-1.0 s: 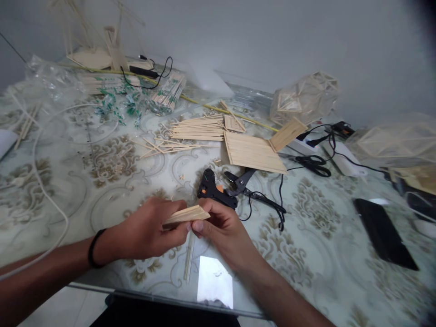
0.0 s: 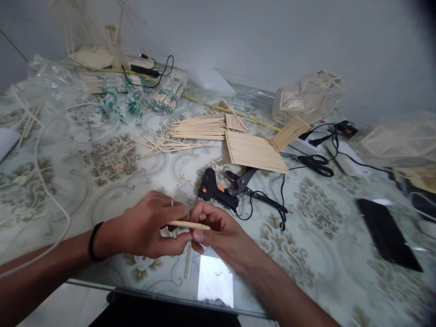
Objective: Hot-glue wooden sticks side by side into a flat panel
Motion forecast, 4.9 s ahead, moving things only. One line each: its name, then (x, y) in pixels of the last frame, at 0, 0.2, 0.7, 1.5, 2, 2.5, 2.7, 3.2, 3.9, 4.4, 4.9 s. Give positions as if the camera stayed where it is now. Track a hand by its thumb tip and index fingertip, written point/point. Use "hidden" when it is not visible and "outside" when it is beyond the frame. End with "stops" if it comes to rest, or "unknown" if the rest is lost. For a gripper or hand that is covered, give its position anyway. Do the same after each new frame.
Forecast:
small panel of glued wooden sticks: (189, 224) (190, 228) (189, 233) (192, 241) (188, 219) (186, 218) (184, 213) (183, 209) stops
left hand: (185, 225)/(171, 233) (186, 225)/(171, 235) (184, 228)/(166, 240) (188, 231)/(174, 242) (186, 220)/(192, 222) (187, 221)/(182, 229) (186, 217)/(172, 225) (192, 218)/(168, 224) (194, 224)/(186, 229) stops
right hand: (190, 238)/(194, 228) (191, 242)/(195, 229) (189, 247)/(191, 230) (194, 254)/(194, 232) (187, 230)/(196, 218) (187, 239)/(192, 219) (184, 229)/(194, 217) (189, 216)/(198, 229) (189, 217)/(198, 227) (195, 210)/(199, 236) (197, 209)/(201, 235)

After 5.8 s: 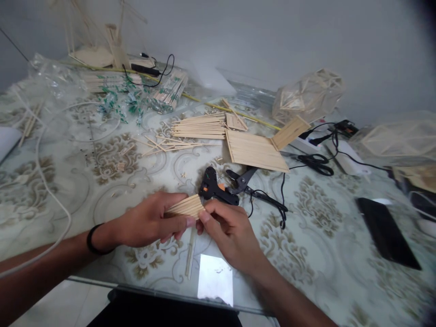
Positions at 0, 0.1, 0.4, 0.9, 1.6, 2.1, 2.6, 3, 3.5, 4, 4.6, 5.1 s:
small panel of glued wooden sticks: (186, 207) (186, 206) (186, 205) (186, 184) (175, 165) (184, 180) (183, 188) (182, 190) (181, 190) (180, 191) (180, 191) (180, 196)
black hot glue gun: (214, 187) (214, 187) (214, 187) (214, 187) (227, 172) (246, 176) (241, 184) (243, 189) (237, 199) (235, 199) (237, 194) (235, 194)
left hand: (196, 221)/(186, 227) (196, 220)/(185, 226) (196, 220)/(187, 227) (189, 197)/(176, 211) (186, 181)/(179, 177) (191, 203)/(187, 190) (194, 213)/(187, 200) (191, 216)/(186, 198) (188, 216)/(183, 199) (188, 218)/(181, 197) (188, 221)/(187, 199) (185, 239)/(188, 200)
right hand: (199, 211)/(203, 232) (199, 211)/(203, 233) (204, 206)/(203, 229) (227, 185)/(219, 194) (229, 185)/(226, 171) (232, 188)/(221, 192) (227, 193)/(218, 201) (224, 198)/(218, 203) (224, 204)/(219, 205) (223, 204)/(217, 194) (222, 197)/(219, 194) (220, 201)/(216, 199)

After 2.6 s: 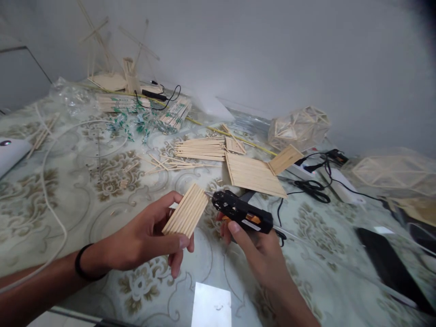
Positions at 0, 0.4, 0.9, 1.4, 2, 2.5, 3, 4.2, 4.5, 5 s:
small panel of glued wooden sticks: (186, 212) (185, 215) (185, 215) (183, 216) (184, 216) (184, 221) (184, 213) (181, 192) (184, 192) (192, 223)
black hot glue gun: (243, 213) (245, 218) (240, 227) (237, 227) (239, 222) (237, 222) (229, 236) (213, 206) (232, 214) (243, 217)
left hand: (196, 240)/(189, 224) (194, 245)/(188, 222) (192, 244)/(185, 224) (191, 246)/(184, 221) (191, 249)/(189, 224) (188, 271)/(191, 225) (188, 254)/(189, 217) (190, 212)/(183, 204) (190, 212)/(183, 201) (197, 260)/(193, 190)
right hand: (228, 219)/(219, 226) (226, 224)/(219, 229) (225, 230)/(220, 231) (224, 229)/(219, 219) (223, 223)/(221, 218) (221, 227)/(218, 224) (216, 240)/(209, 229) (223, 220)/(213, 200) (216, 215)/(223, 219) (214, 216)/(207, 217)

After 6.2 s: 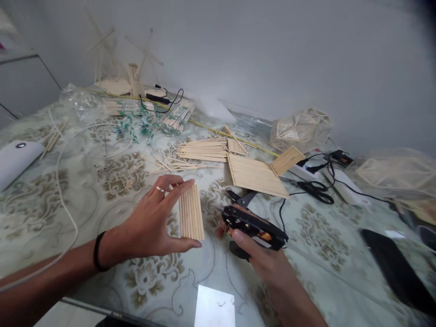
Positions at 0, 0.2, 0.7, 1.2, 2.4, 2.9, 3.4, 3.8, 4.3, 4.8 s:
small panel of glued wooden sticks: (191, 213) (189, 213) (196, 214) (197, 215) (199, 225) (200, 227) (201, 232) (202, 234) stops
black hot glue gun: (252, 228) (246, 239) (248, 253) (246, 254) (251, 245) (254, 241) (257, 237) (258, 236) (258, 235) (260, 233)
left hand: (194, 240)/(195, 181) (189, 237)/(198, 185) (199, 252)/(206, 184) (198, 254)/(206, 185) (198, 268)/(209, 193) (198, 269)/(212, 194) (198, 276)/(212, 197) (196, 277)/(212, 199) unknown
right hand: (229, 230)/(224, 230) (223, 246)/(222, 241) (221, 272)/(229, 262) (217, 270)/(222, 262) (222, 257)/(223, 232) unknown

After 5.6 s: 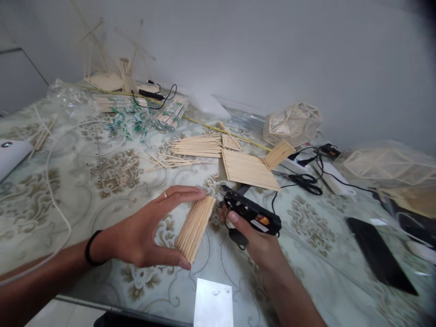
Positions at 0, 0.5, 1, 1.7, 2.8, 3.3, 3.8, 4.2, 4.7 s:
small panel of glued wooden sticks: (195, 229) (129, 132) (135, 139) (174, 197) (183, 206) (182, 203) (183, 211) (185, 215) (186, 220)
black hot glue gun: (251, 213) (206, 208) stops
single wooden stick: hidden hidden hidden (211, 198) (222, 200) (210, 206) (202, 215) (201, 217) (198, 220)
left hand: (188, 265)/(203, 192) (134, 143)/(129, 127) (137, 147)/(136, 132) (179, 220)/(182, 169) (185, 228)/(192, 178) (187, 228)/(191, 175) (188, 244)/(196, 179) (189, 249)/(199, 181) (187, 253)/(204, 186)
right hand: (226, 211)/(223, 210) (215, 210)/(215, 204) (168, 171)/(169, 162) (208, 186)/(207, 173) (214, 217)/(220, 205) (202, 229)/(202, 219) (191, 244)/(212, 183) (189, 248)/(213, 183) (187, 253)/(211, 183)

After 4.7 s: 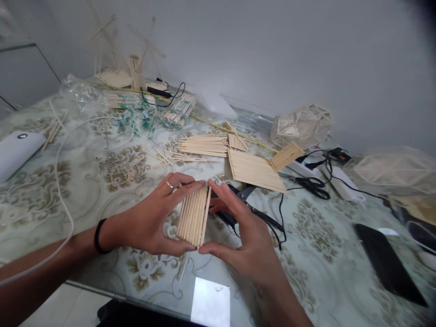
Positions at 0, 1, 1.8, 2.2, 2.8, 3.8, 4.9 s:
left hand: (192, 248)/(212, 183) (191, 251)/(212, 182) (188, 247)/(207, 194) (190, 248)/(210, 186) (191, 251)/(209, 192) stops
right hand: (193, 247)/(220, 180) (194, 250)/(222, 181) (194, 248)/(210, 189) (197, 249)/(218, 184) (196, 247)/(212, 189) (193, 248)/(214, 187) (194, 242)/(209, 187)

